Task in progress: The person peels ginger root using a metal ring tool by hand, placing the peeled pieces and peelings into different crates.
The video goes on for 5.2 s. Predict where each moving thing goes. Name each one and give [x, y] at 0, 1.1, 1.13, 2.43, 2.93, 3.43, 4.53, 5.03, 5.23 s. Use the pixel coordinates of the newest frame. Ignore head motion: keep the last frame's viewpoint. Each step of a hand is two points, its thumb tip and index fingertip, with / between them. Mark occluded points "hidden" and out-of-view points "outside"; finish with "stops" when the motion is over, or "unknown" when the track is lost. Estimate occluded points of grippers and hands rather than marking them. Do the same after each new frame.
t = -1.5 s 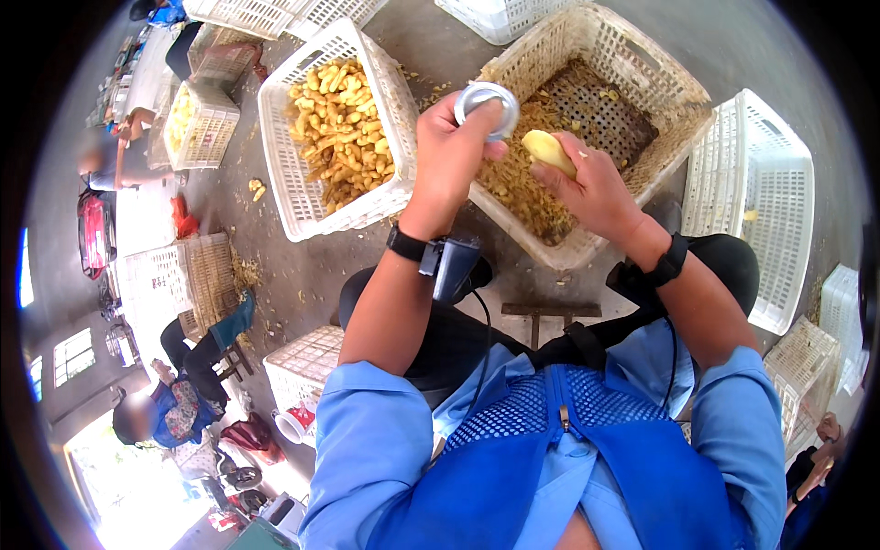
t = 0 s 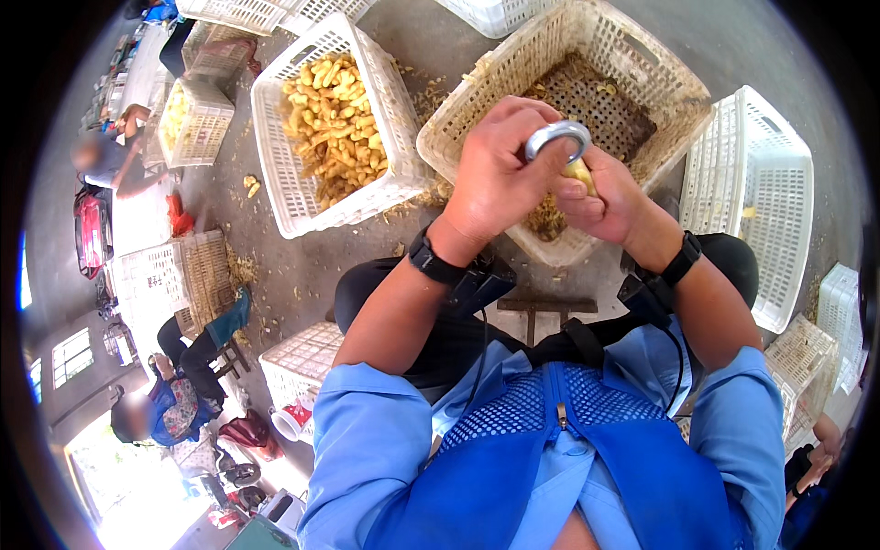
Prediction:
round metal ring peeler: [557, 142] [541, 105] [542, 104] [571, 130] [533, 111] [554, 127] [572, 157] [554, 155] [557, 157]
long thick pale ginger piece: [579, 175] [561, 194] [562, 196] [642, 151] [605, 167] [599, 177] [596, 204] stops
left hand: [567, 145]/[564, 137] [554, 105]/[547, 116] [555, 105]/[548, 114] [569, 120]/[582, 125] [532, 100]/[561, 110] [567, 122]/[564, 119] [582, 161]/[569, 149] [568, 161]/[567, 157] [570, 159]/[567, 156]
right hand: [570, 131]/[554, 163] [567, 151]/[539, 185] [568, 153]/[541, 184] [668, 127]/[640, 127] [632, 161]/[598, 158] [621, 167]/[594, 171] [612, 192]/[588, 194] stops

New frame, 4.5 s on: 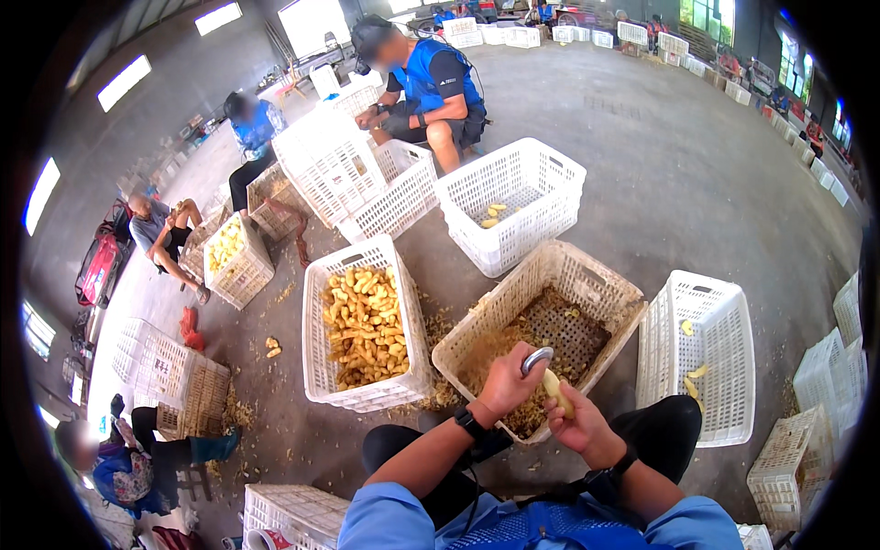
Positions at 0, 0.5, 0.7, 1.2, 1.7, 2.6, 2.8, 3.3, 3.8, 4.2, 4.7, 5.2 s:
round metal ring peeler: [538, 360] [526, 360] [528, 360] [518, 352] [519, 350] [533, 342] [529, 343] [534, 340] [528, 341] stops
long thick pale ginger piece: [555, 390] [551, 390] [551, 389] [549, 382] [552, 381] [554, 377] [553, 376] [554, 377] [550, 378] [552, 372] stops
left hand: [543, 362]/[536, 356] [534, 362]/[534, 360] [535, 361]/[534, 360] [528, 353]/[531, 352] [529, 349]/[532, 348] [542, 345]/[539, 346] [539, 345]/[538, 342] [543, 343]/[541, 341] [537, 342]/[534, 343] [533, 339]/[534, 339] [532, 341]/[533, 339] [534, 347]/[537, 343]
right hand: [565, 381]/[550, 386] [563, 384]/[549, 389] [564, 384]/[548, 388] [564, 379]/[548, 384] [566, 376]/[547, 379] [564, 371]/[549, 374] [565, 371]/[549, 374] [565, 371]/[554, 375] [561, 370]/[549, 377] [567, 366]/[550, 369] stops

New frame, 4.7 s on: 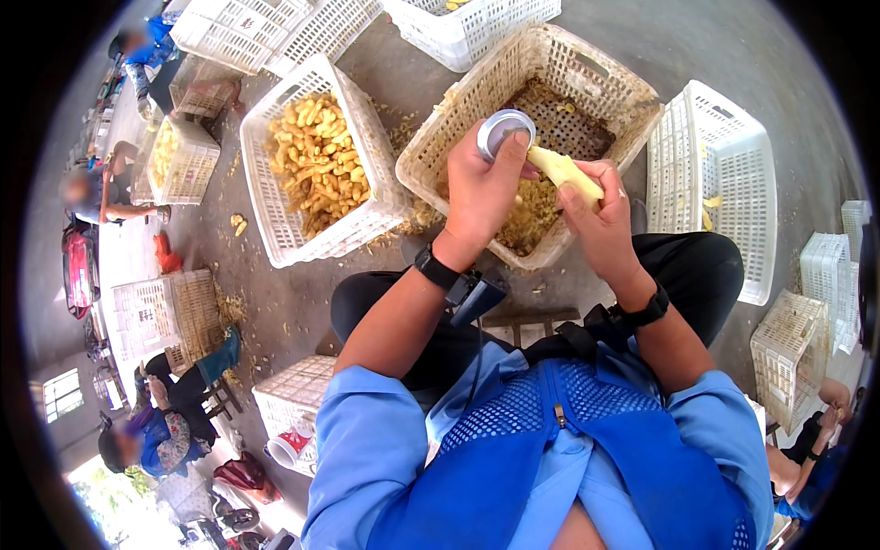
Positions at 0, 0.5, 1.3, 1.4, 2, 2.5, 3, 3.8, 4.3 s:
round metal ring peeler: [506, 135] [510, 140] [521, 146] [542, 160] [475, 122] [499, 126] [494, 132] [261, 137] [253, 179]
long thick pale ginger piece: [564, 173] [563, 182] [564, 189] [567, 201] [563, 175] [561, 187] [557, 192] hidden hidden
left hand: [524, 135]/[525, 132] [527, 143]/[531, 138] [532, 150]/[527, 140] [549, 164]/[544, 155] [491, 124]/[488, 122] [513, 131]/[512, 132] [509, 137]/[507, 145] [259, 139]/[270, 127] [249, 173]/[259, 169]
right hand: [564, 187]/[567, 172] [559, 197]/[562, 179] [581, 182]/[554, 181] [580, 184]/[554, 184] [558, 196]/[562, 173] [560, 207]/[570, 178] [565, 208]/[570, 178] [753, 187]/[751, 190] [771, 207]/[770, 207]

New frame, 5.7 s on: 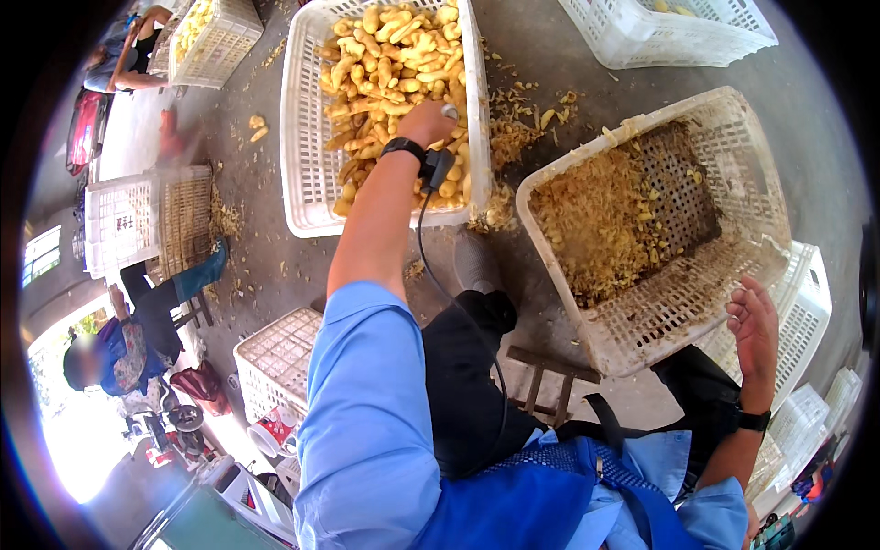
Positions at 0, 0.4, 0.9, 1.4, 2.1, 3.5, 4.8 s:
round metal ring peeler: [448, 113] [410, 105] [726, 316] [742, 331] [738, 325] [736, 304] [733, 316]
small slender yellow ginger piece: hidden hidden [744, 298] [720, 353] [715, 343] [704, 349] [714, 327]
left hand: [449, 121]/[439, 122] [427, 101]/[434, 95] [734, 336]/[731, 323] [753, 345]/[752, 335] [749, 340]/[743, 314] [745, 315]/[737, 298] [742, 331]/[729, 316]
right hand: [751, 290]/[743, 276] [722, 293]/[713, 273] [729, 323]/[706, 288] [726, 362]/[708, 358] [718, 353]/[697, 350] [710, 348]/[693, 357] [711, 333]/[699, 337]

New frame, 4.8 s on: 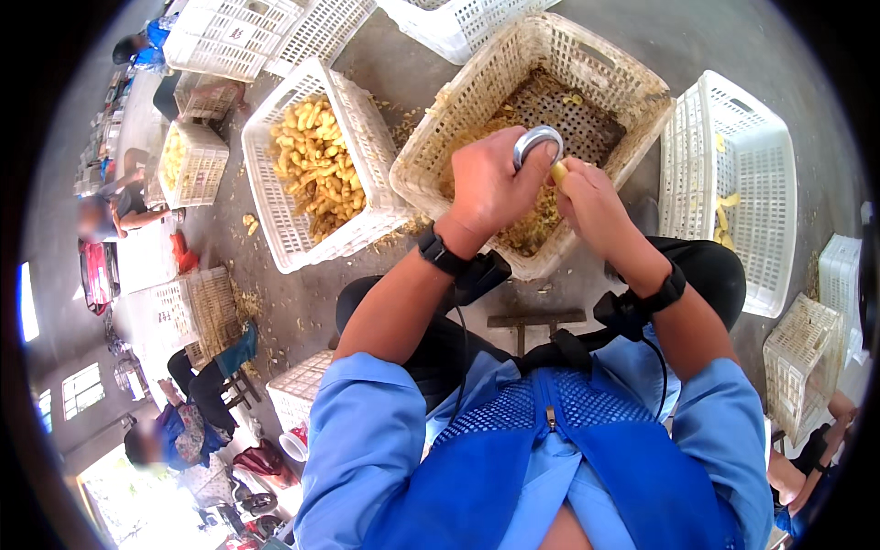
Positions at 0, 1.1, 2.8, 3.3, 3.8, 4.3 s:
round metal ring peeler: [538, 147] [514, 128] [532, 145] [554, 151] [551, 161] [482, 114]
left hand: [553, 150]/[542, 151] [527, 130]/[520, 132] [549, 141]/[541, 141] [559, 150]/[553, 146] [560, 152]/[550, 155] [507, 119]/[498, 123]

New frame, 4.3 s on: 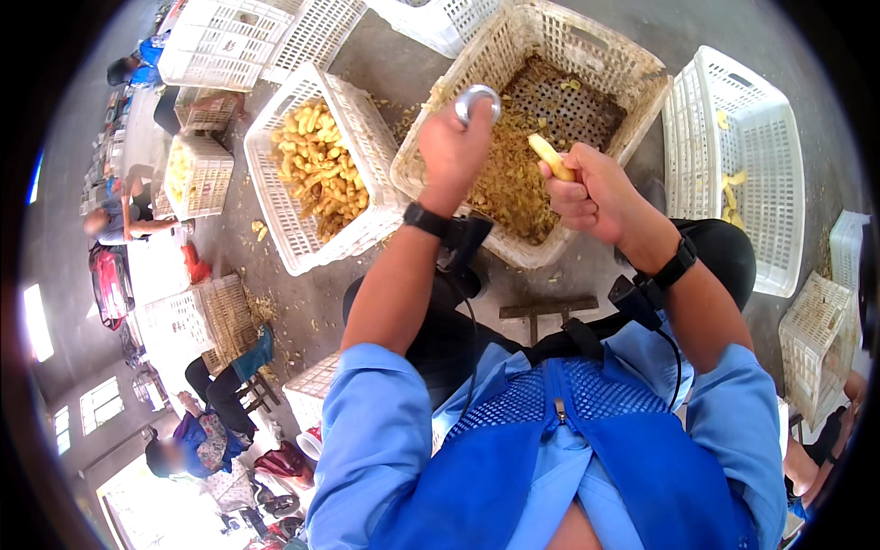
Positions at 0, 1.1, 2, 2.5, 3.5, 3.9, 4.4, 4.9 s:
round metal ring peeler: [477, 104] [484, 110] [523, 113] [528, 144] [525, 138] [505, 165] [530, 134] [537, 147]
small slender yellow ginger piece: [551, 158] [555, 160] [557, 180] [561, 184] [556, 174] [603, 108] [579, 151] [592, 148]
left hand: [502, 108]/[494, 113] [503, 109]/[504, 113] [539, 117]/[536, 120] [544, 143]/[537, 142] [537, 141]/[535, 146] [515, 164]/[509, 166] [547, 130]/[549, 130] [556, 150]/[552, 147]
right hand: [563, 162]/[551, 172] [568, 164]/[572, 176] [554, 166]/[543, 186] [556, 169]/[556, 191] [553, 181]/[550, 174] [598, 120]/[591, 113] [563, 157]/[570, 137] [582, 146]/[573, 144]

